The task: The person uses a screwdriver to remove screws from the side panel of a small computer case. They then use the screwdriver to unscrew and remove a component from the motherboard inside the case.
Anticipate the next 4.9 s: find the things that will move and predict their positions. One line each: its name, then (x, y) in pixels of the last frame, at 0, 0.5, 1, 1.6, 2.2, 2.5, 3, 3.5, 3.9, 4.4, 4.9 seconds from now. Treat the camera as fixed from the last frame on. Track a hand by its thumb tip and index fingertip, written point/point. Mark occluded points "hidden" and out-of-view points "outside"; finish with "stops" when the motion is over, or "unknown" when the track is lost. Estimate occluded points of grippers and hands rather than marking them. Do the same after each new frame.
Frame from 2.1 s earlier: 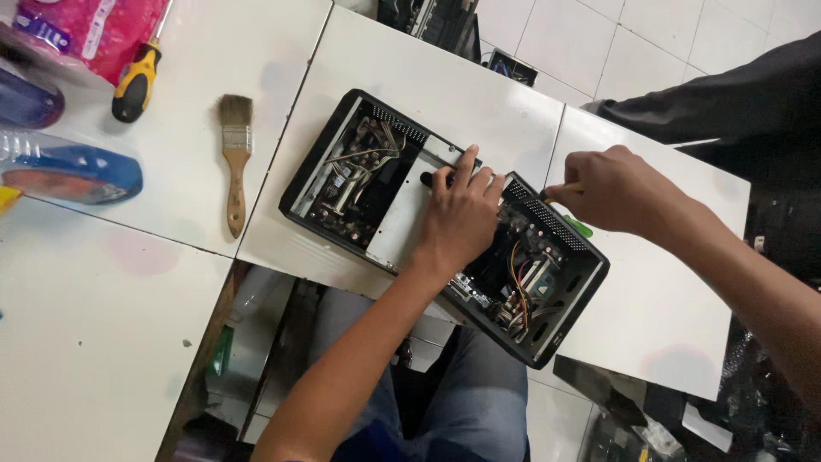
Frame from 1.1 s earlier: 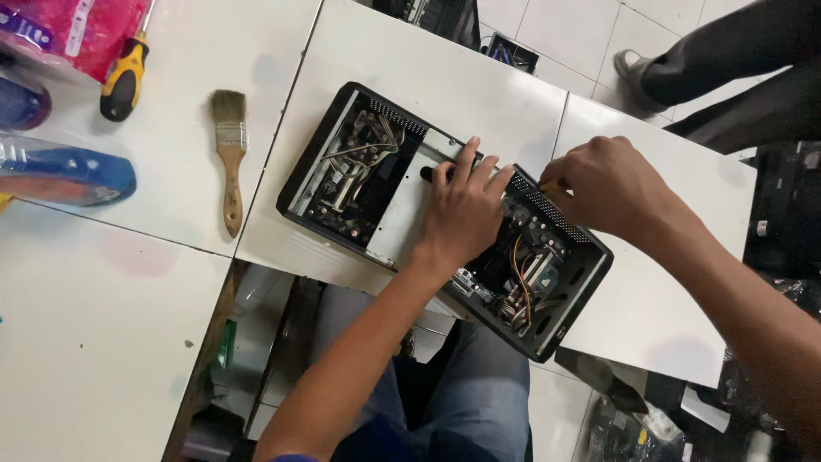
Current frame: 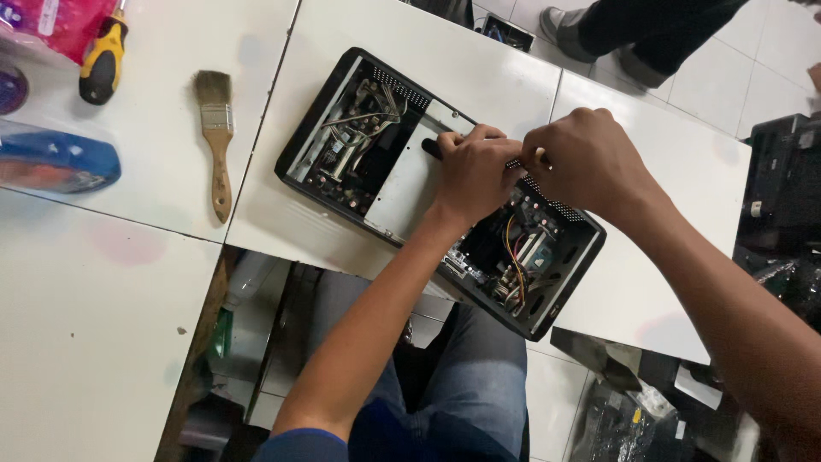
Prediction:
yellow and black screwdriver: (539, 157) (552, 153) (570, 149) (528, 124) (511, 120) (485, 116) (488, 117) (478, 113) (511, 118) (504, 117) (491, 112)
left hand: (520, 167)/(528, 161) (497, 168)/(529, 152) (447, 179)/(452, 128) (446, 186)/(450, 133) (446, 186)/(450, 134) (446, 184)/(450, 137) (482, 132)/(479, 119) (475, 127)/(475, 119) (481, 129)/(488, 120) (476, 129)/(490, 119) (476, 124)/(482, 120)
right hand: (541, 158)/(532, 159) (539, 172)/(539, 161) (554, 146)/(564, 140) (518, 127)/(522, 121) (503, 123)/(503, 120) (511, 95)/(521, 126) (486, 104)/(489, 123) (487, 90)/(483, 113) (499, 113)/(523, 115) (499, 112)/(534, 134) (499, 94)/(525, 112)

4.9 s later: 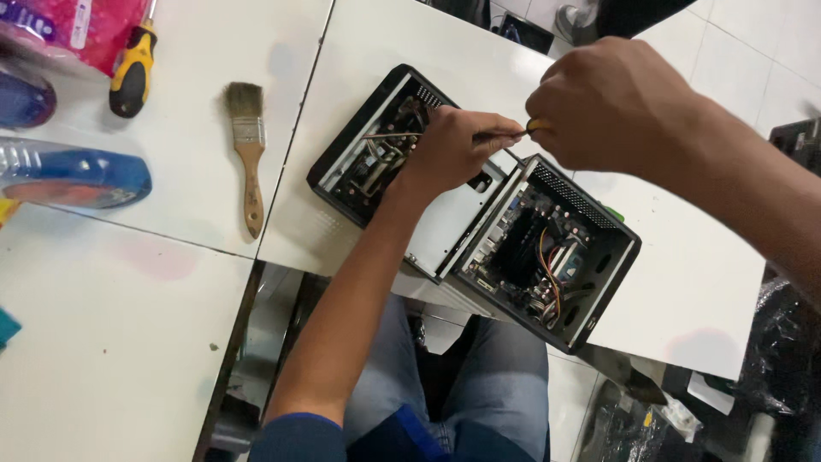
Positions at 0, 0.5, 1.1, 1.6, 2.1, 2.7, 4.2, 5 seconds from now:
small black computer case with silver drive bracket: (413, 169) (414, 168) (409, 163) (409, 164) (409, 167) (407, 163) (391, 167) (393, 172)
yellow and black screwdriver: (536, 127) (518, 216) (501, 252) (493, 251) (482, 264) (452, 252) (446, 253) (459, 255)
left hand: (518, 138)/(523, 133) (450, 213)/(452, 163) (445, 195)/(443, 154) (446, 194)/(445, 155) (447, 196)/(445, 155) (447, 195)/(445, 153) (452, 268)/(464, 253) (443, 270)/(450, 239)
right hand: (547, 109)/(572, 127) (522, 238)/(517, 209) (496, 269)/(502, 234) (486, 265)/(494, 236) (476, 285)/(481, 252) (476, 276)/(453, 262) (482, 280)/(449, 274) (457, 262)/(464, 248)

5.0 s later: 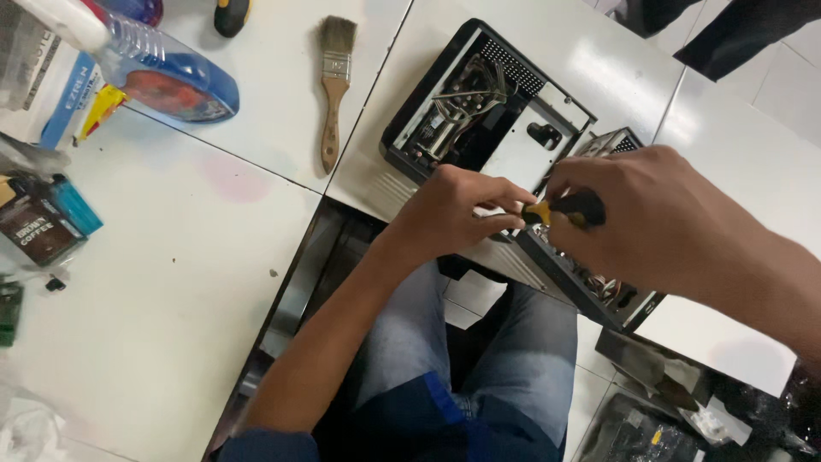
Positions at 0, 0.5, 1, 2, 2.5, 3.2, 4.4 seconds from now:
small black computer case with silver drive bracket: (488, 122) (483, 127) (481, 126) (473, 126) (470, 126) (470, 128) (456, 129)
small black computer case with exposed motherboard and orange wires: (609, 231) (609, 231) (609, 231) (609, 231) (609, 231) (609, 231) (628, 218)
yellow and black screwdriver: (545, 212) (532, 207) (523, 213) (513, 218) (501, 222) (661, 174) (737, 198)
left hand: (525, 225)/(532, 198) (464, 220)/(461, 206) (478, 230)/(475, 196) (481, 227)/(473, 169) (483, 229)/(469, 170) (485, 232)/(464, 191) (561, 166)/(601, 135)
right hand: (545, 217)/(548, 207) (538, 200)/(569, 228) (520, 214)/(535, 216) (524, 221)/(533, 221) (499, 225)/(529, 234) (669, 181)/(675, 174) (729, 201)/(776, 191)

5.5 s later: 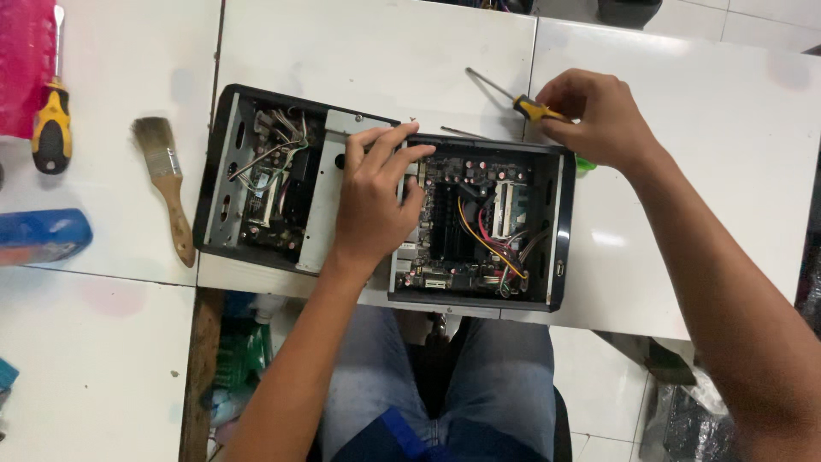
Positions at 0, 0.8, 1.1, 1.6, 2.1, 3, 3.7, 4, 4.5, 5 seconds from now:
yellow and black screwdriver: (529, 108) (593, 173) (595, 164) (579, 157) (594, 154) (562, 160) (600, 143) (593, 148) (593, 154) (580, 160)
left hand: (406, 177)/(431, 148) (520, 221)/(532, 140) (519, 220)/(532, 139) (513, 218)/(532, 141) (512, 210)/(533, 141) (549, 173)/(552, 161) (555, 169)/(569, 151) (559, 163)/(561, 162) (549, 161)/(552, 169) (542, 163)/(551, 168)
right hand: (546, 125)/(540, 109) (577, 174)/(580, 176) (577, 167)/(584, 160) (571, 142)/(635, 165) (580, 162)/(622, 168) (558, 165)/(578, 157) (585, 162)/(611, 140) (588, 163)/(608, 141) (589, 171)/(599, 149) (590, 168)/(597, 165)

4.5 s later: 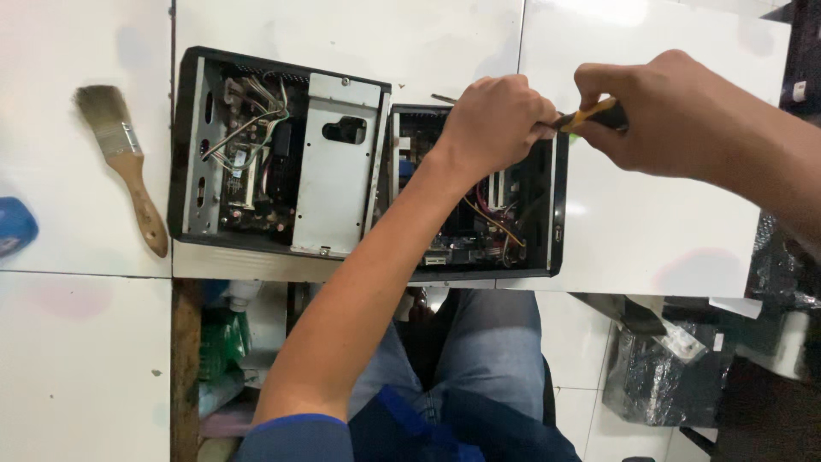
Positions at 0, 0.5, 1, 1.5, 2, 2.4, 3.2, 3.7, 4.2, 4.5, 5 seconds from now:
yellow and black screwdriver: (588, 117) (576, 122) (570, 130) (565, 129) (496, 127) (488, 118) (463, 104) (448, 96) (451, 99) (454, 98) (446, 105)
left hand: (540, 125)/(542, 134) (534, 128)/(542, 133) (547, 127)/(553, 128) (481, 107)/(478, 107) (459, 104)/(465, 108) (465, 105)/(465, 111) (424, 78)/(429, 89) (431, 99)/(426, 105) stops
right hand: (584, 134)/(593, 111) (585, 130)/(594, 127) (587, 140)/(577, 133) (577, 118)/(580, 112) (493, 132)/(491, 115) (477, 120)/(481, 108) (435, 82)/(476, 96) (461, 66)/(470, 95) (464, 83)/(470, 81) (465, 89)/(476, 87) (454, 93)/(464, 109)

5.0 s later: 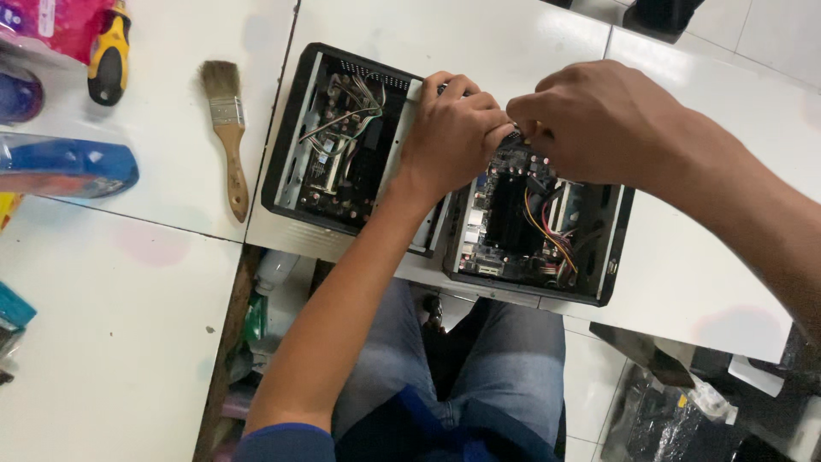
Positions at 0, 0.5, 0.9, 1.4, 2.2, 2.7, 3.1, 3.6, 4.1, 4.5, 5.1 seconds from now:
yellow and black screwdriver: (536, 131) (528, 127) (536, 122) (530, 119) (566, 113) stops
long green-handled screwdriver: (643, 169) (643, 169) (643, 169) (643, 169) (643, 169) (671, 167) (624, 137) (560, 97) (559, 80) (601, 49) (695, 141)
right hand: (540, 122)/(545, 138) (547, 135)/(531, 122) (566, 129)/(541, 105) (530, 97)/(558, 80) (605, 132)/(609, 121) (654, 174)/(646, 163) unknown

